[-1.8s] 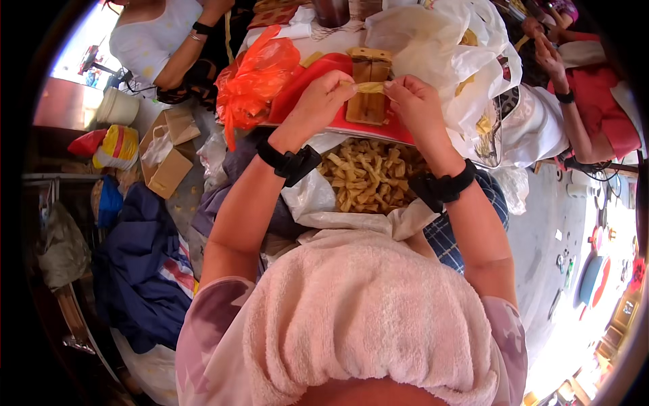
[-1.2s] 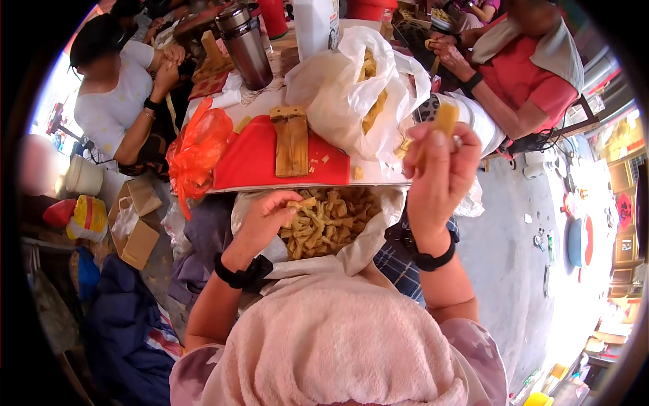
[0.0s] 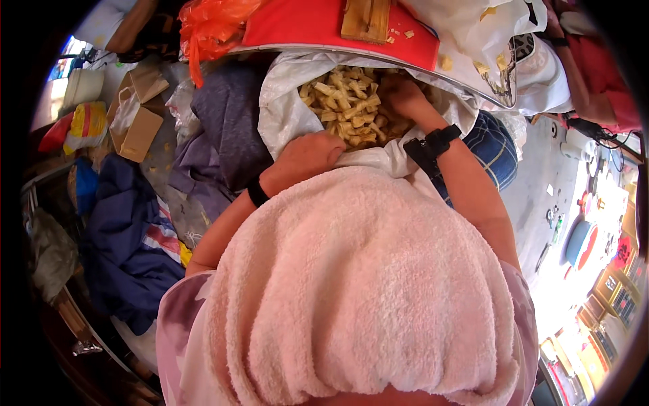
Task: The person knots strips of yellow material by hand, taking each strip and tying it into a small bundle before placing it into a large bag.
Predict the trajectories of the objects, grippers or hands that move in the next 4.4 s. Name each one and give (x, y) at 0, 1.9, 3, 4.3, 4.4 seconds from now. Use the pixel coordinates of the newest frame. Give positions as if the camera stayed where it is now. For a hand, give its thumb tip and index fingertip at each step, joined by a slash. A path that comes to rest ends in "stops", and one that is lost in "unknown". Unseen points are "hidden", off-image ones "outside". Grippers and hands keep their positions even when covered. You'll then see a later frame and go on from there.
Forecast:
long yellow strip: hidden (364, 65) (400, 44) (368, 77) (369, 77)
left hand: (334, 152)/(333, 151) (360, 130)/(374, 111) (340, 55)/(342, 71) (354, 78)/(370, 61) (356, 80)/(371, 63)
right hand: (381, 87)/(384, 86) (364, 75)/(349, 86) (417, 45)/(409, 24) (383, 93)/(387, 83) (383, 94)/(390, 80)

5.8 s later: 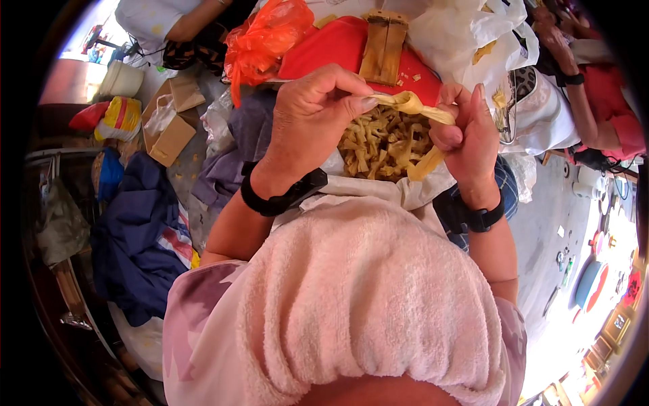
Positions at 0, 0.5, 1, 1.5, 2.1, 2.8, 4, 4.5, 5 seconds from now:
long yellow strip: (411, 104) (384, 120) (382, 65) (381, 52) (352, 117) (370, 102) (399, 91) (379, 111) (378, 75)
left hand: (366, 101)/(369, 94) (368, 135)/(368, 125) (369, 60)/(377, 61) (364, 51)/(365, 47) (364, 99)/(380, 103) (357, 96)/(374, 83) (363, 94)/(366, 68) (364, 113)/(371, 104) (366, 74)/(368, 67)
right hand: (475, 86)/(450, 101) (385, 129)/(392, 127) (403, 69)/(407, 77) (394, 52)/(397, 60) (363, 130)/(362, 112) (382, 96)/(373, 106) (430, 87)/(436, 91) (380, 121)/(387, 124) (393, 84)/(396, 94)

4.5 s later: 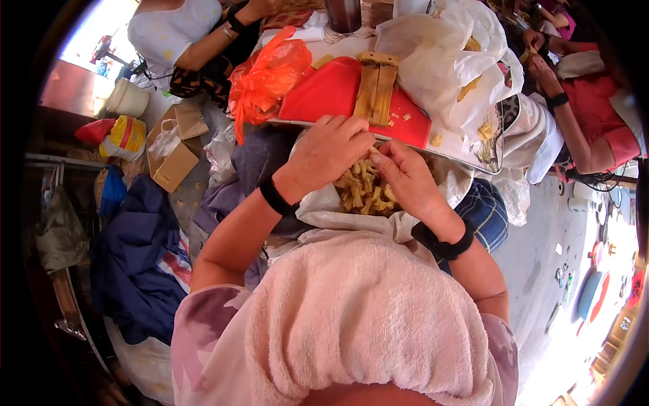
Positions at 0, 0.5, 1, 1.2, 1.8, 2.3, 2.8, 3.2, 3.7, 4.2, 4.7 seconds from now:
long yellow strip: (372, 150) (371, 116) (377, 89) (379, 100) (375, 124) (365, 138) (371, 136) (370, 148) (348, 174) (378, 154) (365, 144)
left hand: (358, 152)/(365, 143) (360, 115)/(362, 108) (364, 87)/(360, 88) (359, 89)/(354, 91) (350, 113)/(361, 110) (354, 122)/(363, 131) (361, 159)/(365, 153) (367, 166)/(357, 157) (363, 154)/(375, 158) (377, 171)/(386, 171) (360, 141)/(368, 133)
right hand: (373, 160)/(379, 162) (384, 125)/(387, 134) (393, 89)/(395, 102) (387, 96)/(395, 104) (369, 128)/(358, 141) (358, 147)/(353, 148) (356, 147)/(356, 154) (382, 140)/(381, 152) (357, 182)/(353, 167) (385, 133)/(383, 138) (370, 158)/(378, 149)

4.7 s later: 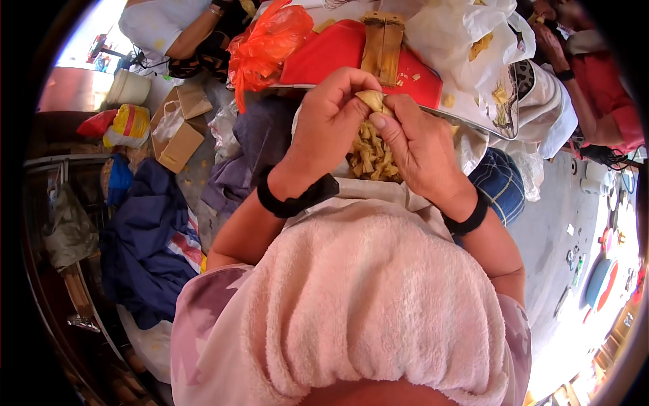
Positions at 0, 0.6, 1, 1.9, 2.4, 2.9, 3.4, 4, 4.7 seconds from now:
long yellow strip: (372, 100) (393, 91) (404, 101) (380, 71) (383, 51) (368, 89) (373, 105) (364, 92) (390, 89)
left hand: (366, 99)/(376, 90) (388, 103)/(391, 94) (369, 101)/(370, 94) (371, 74)/(376, 71) (370, 48)/(368, 51) (377, 114)/(387, 122) (375, 119)/(390, 119) (361, 90)/(366, 87) (378, 99)/(382, 95)
right hand: (378, 115)/(387, 106) (405, 96)/(405, 99) (454, 79)/(441, 94) (396, 77)/(397, 88) (395, 48)/(398, 63) (377, 99)/(380, 84) (370, 98)/(367, 98) (367, 116)/(374, 104) (397, 100)/(400, 105)

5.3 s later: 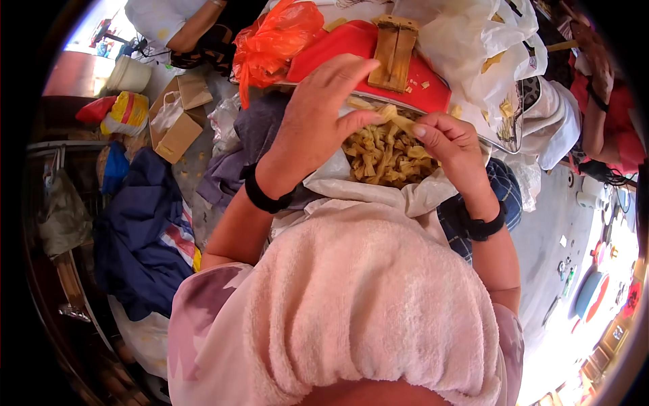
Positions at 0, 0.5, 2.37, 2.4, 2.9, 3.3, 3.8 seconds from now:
long yellow strip: (393, 116) (373, 125) (389, 115) (389, 116) (392, 89) (399, 100) (409, 102)
left hand: (371, 98)/(372, 67) (359, 114)/(368, 106) (382, 130)/(387, 131) (378, 129)/(382, 125) (390, 67)/(396, 56) (392, 70)/(399, 50) (408, 116)/(398, 106)
right hand: (417, 130)/(415, 137) (381, 138)/(384, 145) (393, 98)/(391, 110) (393, 99)/(391, 111) (403, 111)/(401, 105) (419, 125)/(404, 105) (421, 94)/(416, 103)

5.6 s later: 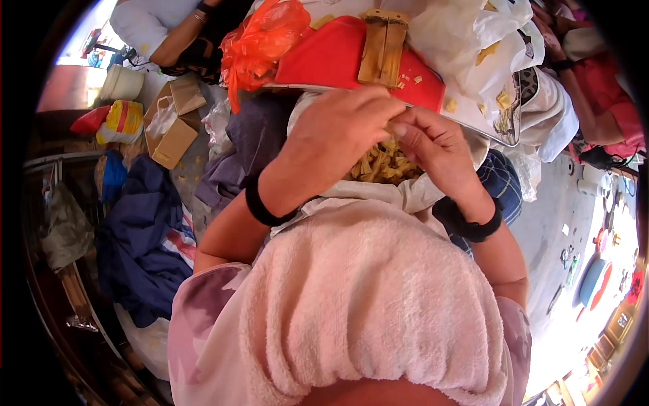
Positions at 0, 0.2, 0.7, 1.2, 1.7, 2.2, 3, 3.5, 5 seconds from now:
long yellow strip: hidden hidden (371, 109) (380, 54) (388, 67) (379, 111) (392, 104) (389, 117) (361, 145)
left hand: (377, 129)/(389, 103) (372, 140)/(381, 123) (360, 101)/(363, 95) (368, 50)/(369, 49) (365, 85)/(360, 78) (380, 112)/(391, 115) (381, 101)/(394, 91) (384, 116)/(383, 100) (341, 133)/(334, 128)
right hand: (398, 128)/(394, 135) (385, 134)/(388, 145) (376, 123)/(380, 130) (397, 57)/(400, 70) (398, 78)/(402, 73) (374, 123)/(369, 118) (398, 125)/(405, 108) (403, 132)/(394, 127) (378, 163)/(384, 165)

